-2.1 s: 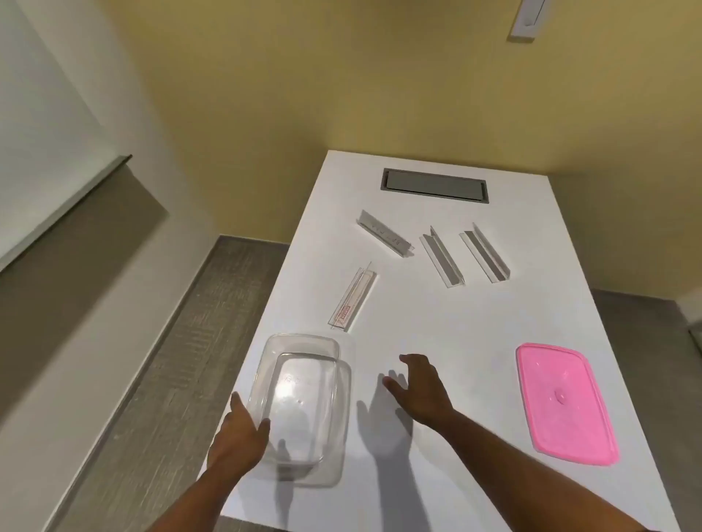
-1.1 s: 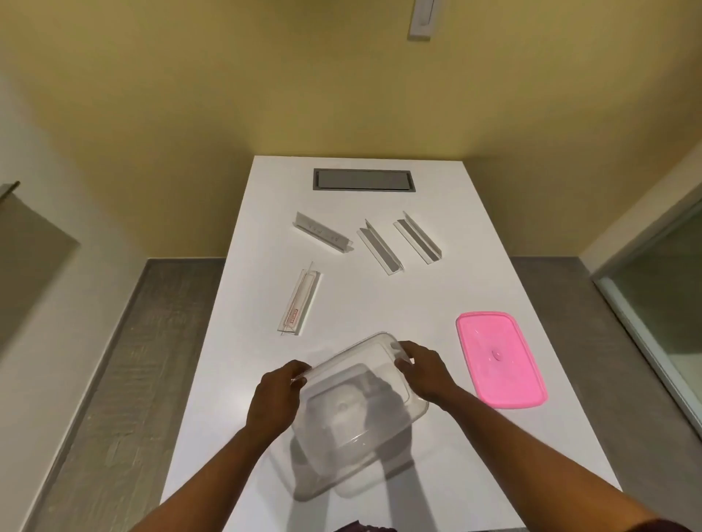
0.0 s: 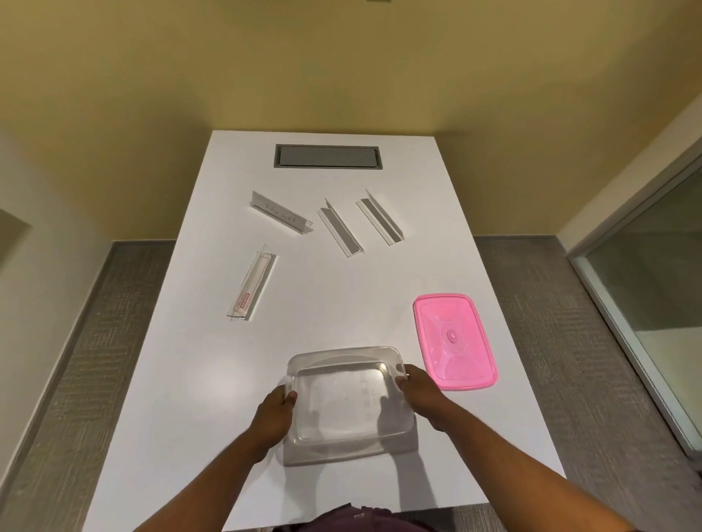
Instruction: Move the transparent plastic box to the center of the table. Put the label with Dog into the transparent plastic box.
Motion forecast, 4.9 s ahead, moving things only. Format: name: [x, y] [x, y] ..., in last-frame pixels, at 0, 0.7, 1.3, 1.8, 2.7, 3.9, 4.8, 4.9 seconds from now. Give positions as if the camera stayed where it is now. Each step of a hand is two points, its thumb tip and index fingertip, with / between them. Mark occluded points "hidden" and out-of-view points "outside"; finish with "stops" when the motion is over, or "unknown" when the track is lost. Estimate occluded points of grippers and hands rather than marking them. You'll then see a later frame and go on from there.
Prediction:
Dog label: [341, 228] [341, 228] [341, 228] [338, 221] [321, 262] [347, 413] [348, 424] [348, 425]
left hand: [290, 393]/[300, 391] [291, 300]/[291, 303] [337, 213]/[333, 222] [347, 233]/[345, 231] [324, 275]/[317, 275] [306, 414]/[313, 399] [309, 420]/[321, 404] [317, 416]/[325, 404]
right hand: [400, 377]/[394, 370] [379, 284]/[379, 291] [362, 242]/[364, 243] [352, 245]/[354, 246] [354, 292]/[348, 277] [403, 402]/[392, 405] [399, 411]/[391, 406] [385, 418]/[379, 398]

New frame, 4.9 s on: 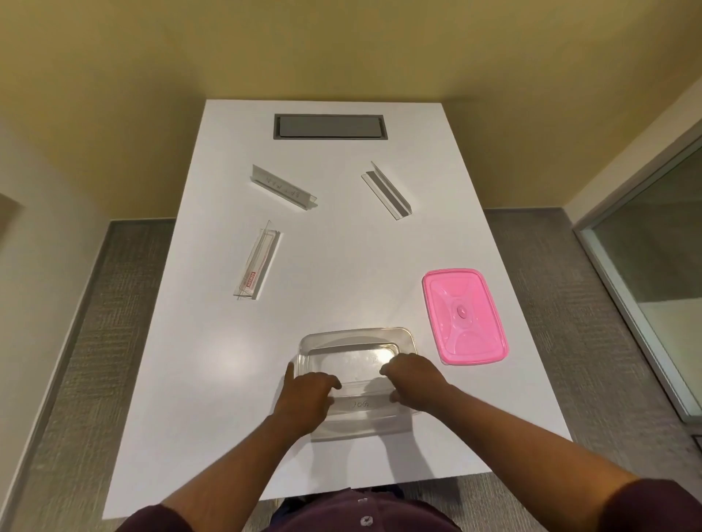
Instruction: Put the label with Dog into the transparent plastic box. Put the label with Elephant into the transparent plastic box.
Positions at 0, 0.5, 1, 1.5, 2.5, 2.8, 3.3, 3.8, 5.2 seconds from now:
Elephant label: [257, 261] [257, 261] [257, 261] [265, 267] [307, 277] [323, 285] [351, 324] [359, 363] [352, 365]
left hand: [331, 393]/[338, 381] [251, 333]/[257, 327] [238, 294]/[239, 308] [242, 285]/[246, 287] [259, 264]/[261, 272] [289, 300]/[279, 279] [313, 325]/[314, 310] [326, 369]/[324, 352] [302, 302]/[304, 303]
right hand: [397, 393]/[391, 374] [346, 307]/[344, 312] [283, 229]/[290, 237] [273, 230]/[273, 223] [334, 253]/[342, 245] [356, 265]/[361, 265] [386, 323]/[390, 300] [394, 361]/[392, 340] [361, 291]/[367, 300]

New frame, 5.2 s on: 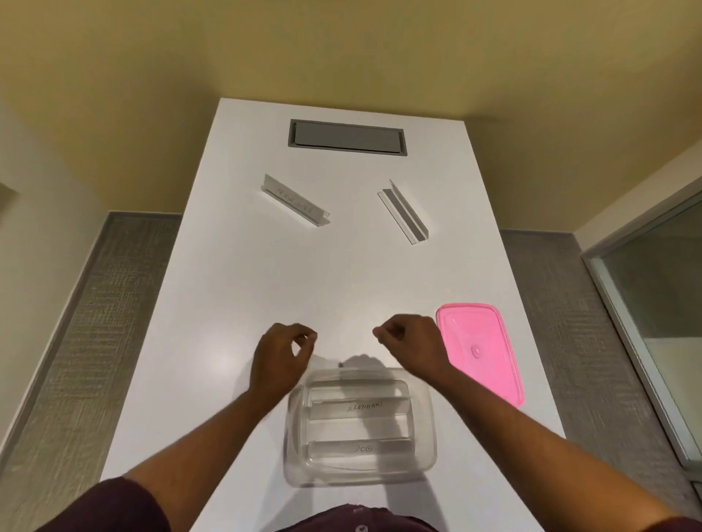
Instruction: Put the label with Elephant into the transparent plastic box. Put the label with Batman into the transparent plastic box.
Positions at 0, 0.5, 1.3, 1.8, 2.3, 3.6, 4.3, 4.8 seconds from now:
Batman label: [295, 201] [295, 201] [299, 203] [318, 210] [333, 274] [362, 407] stops
left hand: [311, 338]/[314, 339] [264, 220]/[266, 221] [278, 185]/[267, 176] [323, 225]/[316, 227] [329, 309]/[319, 286] [318, 410]/[340, 388] [318, 409]/[338, 385] [346, 329]/[350, 328]
right hand: [377, 331]/[383, 341] [348, 239]/[347, 243] [323, 216]/[324, 216] [329, 247]/[329, 250] [344, 316]/[356, 299] [396, 407]/[384, 392] [399, 404]/[382, 392] [403, 328]/[403, 334]

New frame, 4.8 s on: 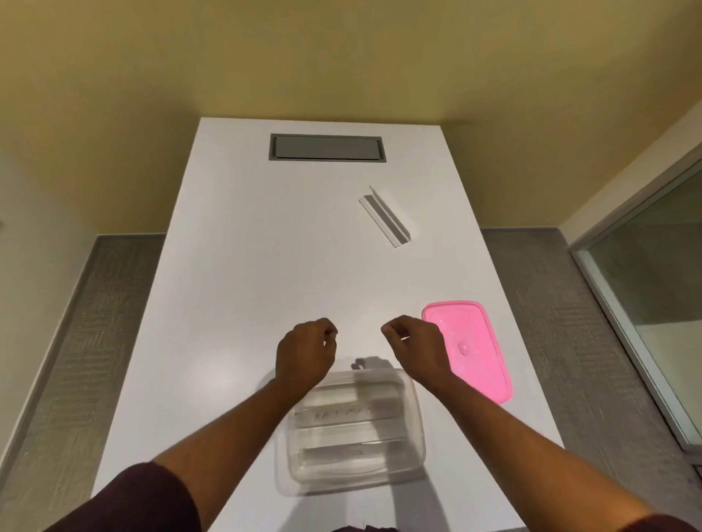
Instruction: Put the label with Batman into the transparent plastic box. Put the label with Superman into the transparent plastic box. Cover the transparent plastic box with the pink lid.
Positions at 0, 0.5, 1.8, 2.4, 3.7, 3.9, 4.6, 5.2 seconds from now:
Superman label: [385, 216] [385, 216] [357, 277] [344, 365] [354, 446] stops
left hand: [329, 333]/[334, 332] [315, 298]/[304, 275] [325, 268]/[303, 241] [311, 377]/[313, 359] [311, 442]/[327, 428] [310, 442]/[327, 429] [368, 397]/[373, 396] [460, 354]/[437, 351]
right hand: [386, 329]/[386, 335] [408, 241]/[408, 246] [398, 283]/[410, 269] [390, 363]/[384, 339] [394, 435]/[377, 419] [398, 438]/[379, 423] [426, 385]/[422, 388] [482, 361]/[494, 348]

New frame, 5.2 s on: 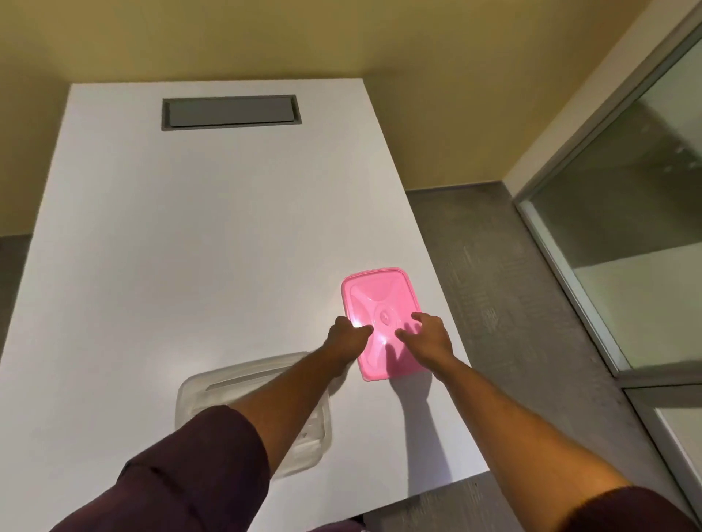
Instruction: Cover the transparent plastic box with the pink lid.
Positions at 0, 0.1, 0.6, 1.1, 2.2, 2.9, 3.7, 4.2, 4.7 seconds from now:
pink lid: [385, 322] [384, 322] [391, 325] [380, 297] [238, 365] [256, 416] [269, 409] stops
left hand: [371, 328]/[352, 327] [374, 330]/[358, 331] [380, 323]/[360, 320] [334, 288]/[327, 300] [137, 380]/[144, 350] [155, 441]/[161, 398] [169, 431]/[182, 401] [175, 423]/[183, 413] [176, 424]/[175, 446]
right hand: [397, 332]/[412, 315] [408, 336]/[420, 317] [429, 336]/[436, 319] [423, 319]/[421, 301] [276, 377]/[309, 332] [304, 416]/[317, 387] [311, 413]/[329, 390] [308, 411]/[328, 391] [334, 406]/[333, 421]

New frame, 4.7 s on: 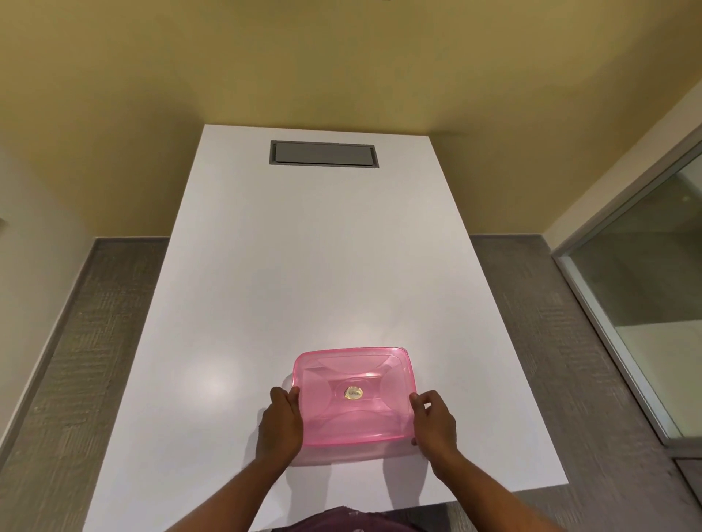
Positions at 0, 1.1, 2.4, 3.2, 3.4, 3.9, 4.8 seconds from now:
left hand: [291, 389]/[287, 407] [303, 384]/[291, 380] [312, 392]/[290, 371] [304, 360]/[300, 358] [303, 355]/[307, 353] [300, 352]/[305, 356] [309, 341]/[308, 359]
right hand: [415, 396]/[416, 409] [398, 346]/[403, 347] [411, 356]/[414, 357] [401, 355]/[413, 374] [400, 354]/[413, 373] [398, 350]/[409, 375] [388, 342]/[407, 352]

